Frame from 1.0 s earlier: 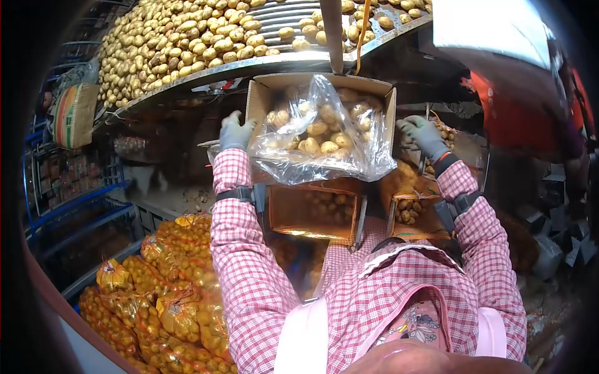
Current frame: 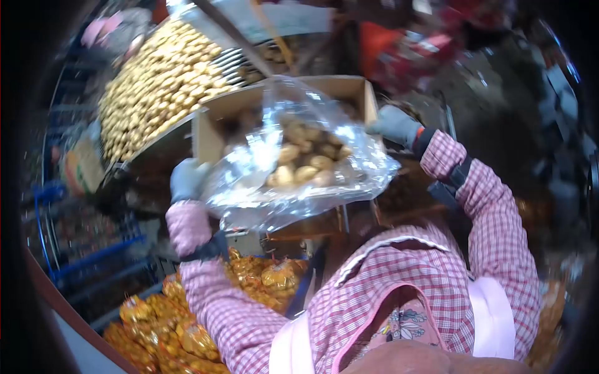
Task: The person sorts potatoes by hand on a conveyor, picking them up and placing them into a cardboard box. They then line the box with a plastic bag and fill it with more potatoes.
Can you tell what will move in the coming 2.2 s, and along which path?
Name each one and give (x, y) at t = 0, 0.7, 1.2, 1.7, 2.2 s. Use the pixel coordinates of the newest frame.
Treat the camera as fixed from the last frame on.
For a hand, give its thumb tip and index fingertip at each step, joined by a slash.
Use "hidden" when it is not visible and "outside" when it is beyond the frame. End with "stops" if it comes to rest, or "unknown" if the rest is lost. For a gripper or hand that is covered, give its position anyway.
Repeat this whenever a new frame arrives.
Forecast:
plastic-lined cardboard box of potatoes: (290, 150) (418, 148) (450, 135) (453, 154) (453, 148)
left hand: (210, 164)/(205, 166) (309, 156)/(298, 163) (352, 151)/(331, 158) (354, 149)/(338, 151) (364, 149)/(339, 150)
right hand: (367, 131)/(376, 130) (484, 145)/(481, 141) (506, 132)/(503, 136) (504, 144)/(504, 147) (499, 140)/(498, 144)

